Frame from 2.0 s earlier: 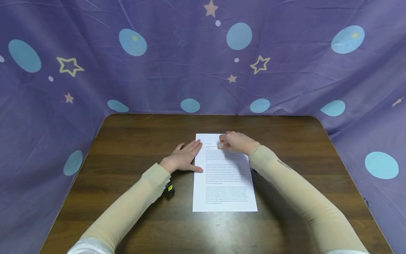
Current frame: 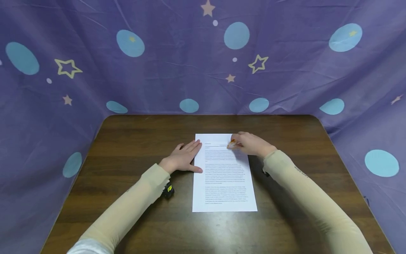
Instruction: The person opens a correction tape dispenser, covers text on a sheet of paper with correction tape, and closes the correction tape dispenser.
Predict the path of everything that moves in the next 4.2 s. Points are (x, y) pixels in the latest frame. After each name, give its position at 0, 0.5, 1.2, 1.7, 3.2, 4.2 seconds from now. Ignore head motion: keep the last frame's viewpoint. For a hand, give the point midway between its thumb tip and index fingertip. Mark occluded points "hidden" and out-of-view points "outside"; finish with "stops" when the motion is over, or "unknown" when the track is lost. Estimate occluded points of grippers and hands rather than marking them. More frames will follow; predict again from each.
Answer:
correction tape dispenser: (232, 144) (215, 146) (208, 147) (208, 147) (218, 148) (228, 144)
right hand: (229, 146) (210, 147) (204, 150) (204, 150) (215, 150) (223, 146)

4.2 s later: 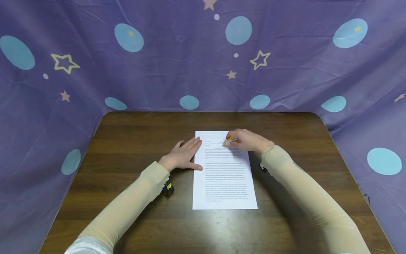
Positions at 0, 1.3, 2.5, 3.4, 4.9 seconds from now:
correction tape dispenser: (228, 141) (231, 144) (234, 145) (216, 148) (213, 148)
right hand: (223, 144) (226, 147) (228, 147) (211, 150) (211, 150)

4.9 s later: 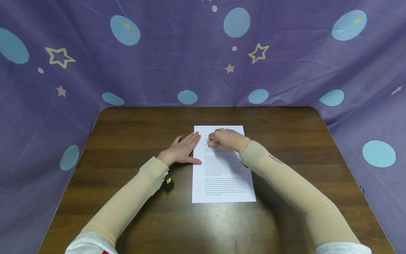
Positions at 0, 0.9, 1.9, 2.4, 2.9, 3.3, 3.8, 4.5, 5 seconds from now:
correction tape dispenser: (211, 143) (222, 143) (233, 142) (240, 142) (244, 142) (241, 140) (226, 139) (211, 140) (208, 142)
right hand: (210, 144) (220, 144) (230, 145) (237, 145) (241, 144) (236, 144) (221, 141) (206, 142) (203, 145)

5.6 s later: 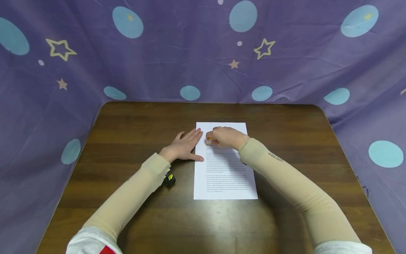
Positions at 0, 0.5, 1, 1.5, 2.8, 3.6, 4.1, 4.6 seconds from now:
correction tape dispenser: (209, 140) (209, 141) (210, 141) (212, 141) (222, 141) (233, 141) (238, 141) (236, 139)
right hand: (207, 143) (207, 143) (206, 143) (209, 143) (219, 144) (230, 143) (234, 144) (235, 141)

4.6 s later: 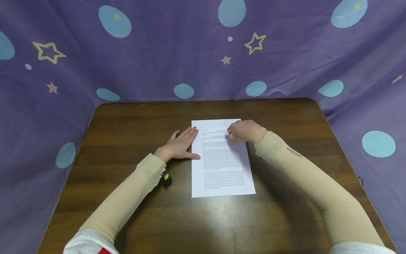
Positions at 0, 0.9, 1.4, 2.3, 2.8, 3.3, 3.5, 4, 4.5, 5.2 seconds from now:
correction tape dispenser: (232, 135) (230, 134) (233, 132) (240, 136) (237, 139) (228, 141) (225, 142) stops
right hand: (230, 138) (226, 136) (228, 135) (237, 138) (232, 142) (224, 144) (220, 145) stops

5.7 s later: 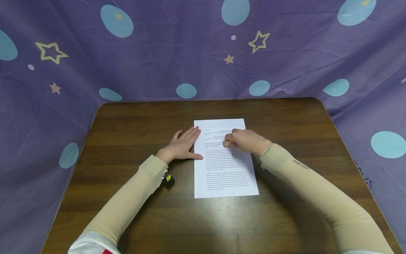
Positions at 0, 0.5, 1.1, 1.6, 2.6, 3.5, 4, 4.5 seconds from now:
correction tape dispenser: (227, 143) (231, 142) (237, 142) (241, 142) (234, 135) (206, 144) (207, 144) (212, 145)
right hand: (223, 145) (228, 146) (234, 145) (239, 144) (230, 137) (204, 146) (206, 146) (210, 146)

